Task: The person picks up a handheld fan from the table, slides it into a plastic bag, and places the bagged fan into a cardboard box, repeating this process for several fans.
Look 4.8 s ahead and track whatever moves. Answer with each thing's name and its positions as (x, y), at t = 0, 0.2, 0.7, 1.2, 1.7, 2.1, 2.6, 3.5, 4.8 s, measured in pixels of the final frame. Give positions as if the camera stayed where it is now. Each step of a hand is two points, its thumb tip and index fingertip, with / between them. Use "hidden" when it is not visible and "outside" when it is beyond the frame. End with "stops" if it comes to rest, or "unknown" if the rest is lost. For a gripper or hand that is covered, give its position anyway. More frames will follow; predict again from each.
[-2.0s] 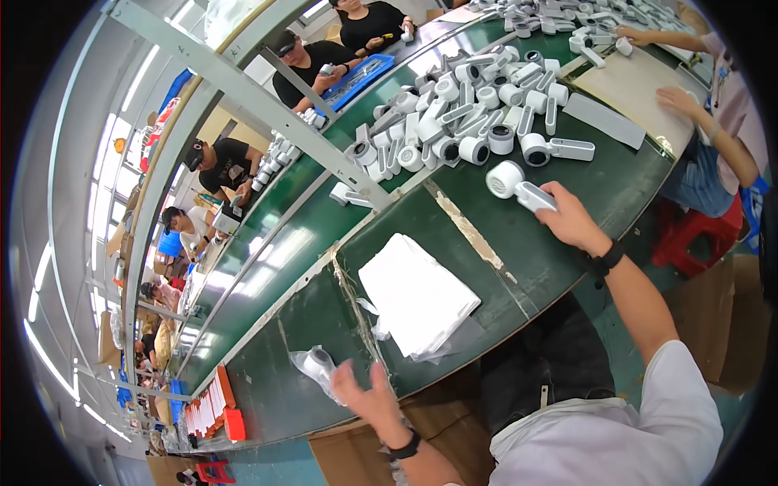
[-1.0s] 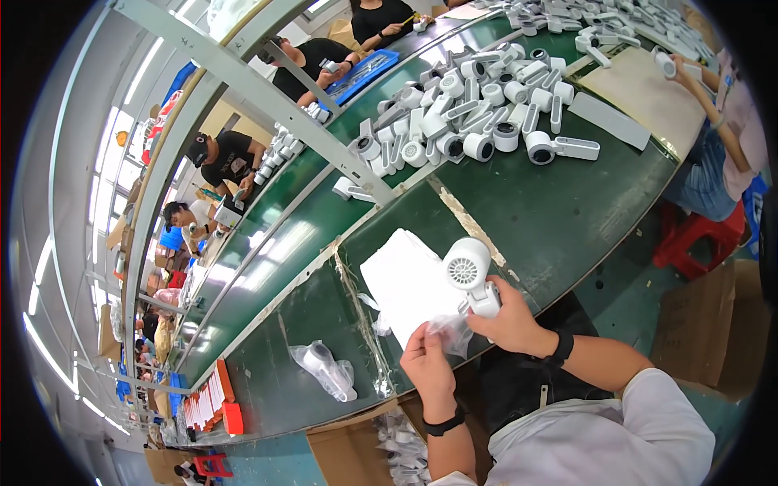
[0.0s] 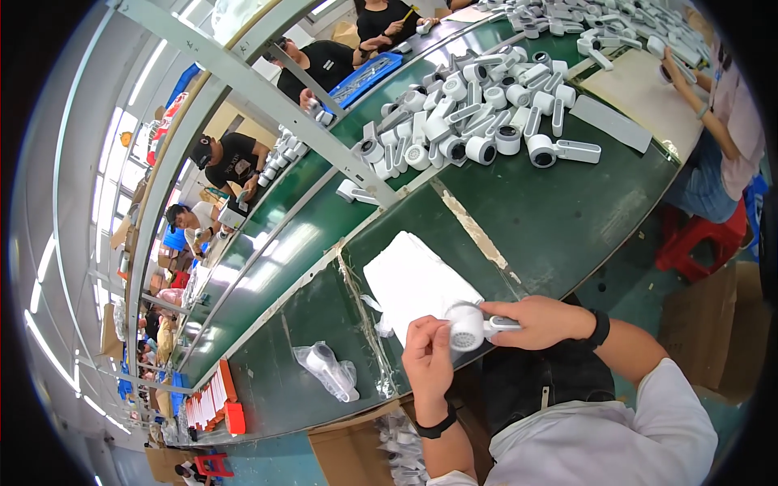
white handheld fan: (474, 327) (471, 309) (473, 297) (372, 353) (337, 364) (343, 361) stops
white handheld fan: (559, 151) (559, 151) (559, 151) (559, 151) (559, 151) (555, 153) (537, 204) (467, 285) (493, 339)
clear plastic bag: (449, 320) (449, 311) (478, 299) (381, 353) (340, 364) (347, 362) stops
clear plastic bag: hidden hidden hidden hidden hidden hidden (424, 313) (449, 321) (467, 310)
left hand: (446, 327)/(446, 323) (469, 326)/(465, 320) (468, 337)/(452, 318) (398, 372)/(389, 362) (354, 375)/(327, 378) (444, 316)/(434, 309) (429, 311)/(423, 309) (442, 313)/(444, 310) (457, 312)/(456, 310)
right hand: (498, 341)/(481, 305) (486, 334)/(479, 294) (487, 303)/(482, 271) (475, 349)/(473, 345) (527, 262)/(525, 250) (573, 168)/(571, 145) (545, 222)/(537, 207) (466, 326)/(468, 294) (519, 340)/(486, 301)

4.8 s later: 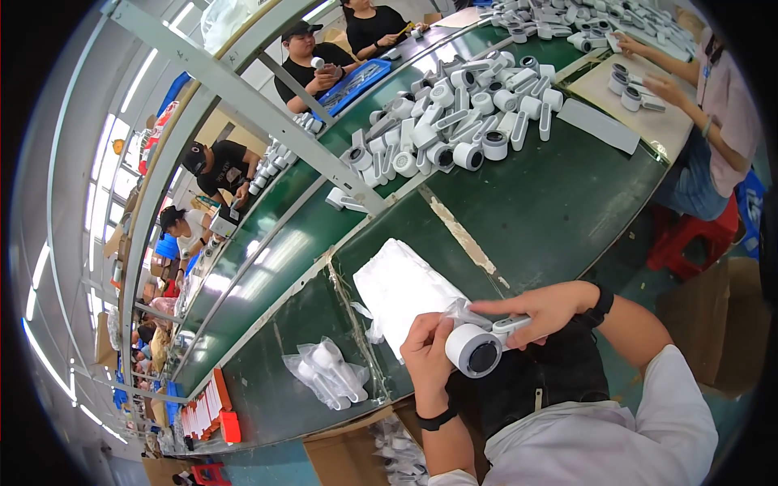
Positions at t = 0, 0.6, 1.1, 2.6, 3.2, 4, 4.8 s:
white handheld fan in plastic bag: (312, 378) (312, 378) (312, 378) (312, 378) (312, 378) (312, 378) (300, 369)
white handheld fan: (336, 368) (336, 368) (336, 368) (336, 368) (336, 368) (336, 368) (326, 353)
white handheld fan: (483, 344) (473, 315) (464, 346) (445, 331) (299, 412) (304, 383) (299, 377)
clear plastic bag: (339, 369) (339, 369) (339, 369) (339, 369) (339, 369) (339, 369) (328, 355)
clear plastic bag: (457, 316) (431, 321) (442, 328) (453, 329) (299, 413) (305, 386) (301, 381)
left hand: (447, 318)/(446, 316) (459, 325)/(454, 322) (417, 327)/(423, 322) (462, 347)/(463, 329) (325, 424)/(316, 422) (355, 379)/(322, 383) (339, 368)/(327, 376)
right hand: (509, 344)/(475, 306) (482, 326)/(473, 299) (488, 347)/(457, 302) (485, 304)/(474, 298) (489, 311)/(484, 309) (496, 315)/(492, 311) (508, 288)/(504, 284)

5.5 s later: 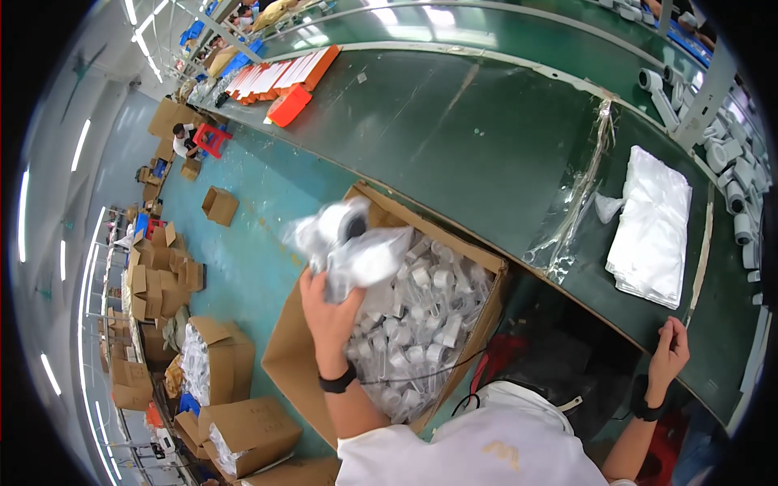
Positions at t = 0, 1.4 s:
left hand: (359, 286)/(332, 269) (447, 264)/(446, 254)

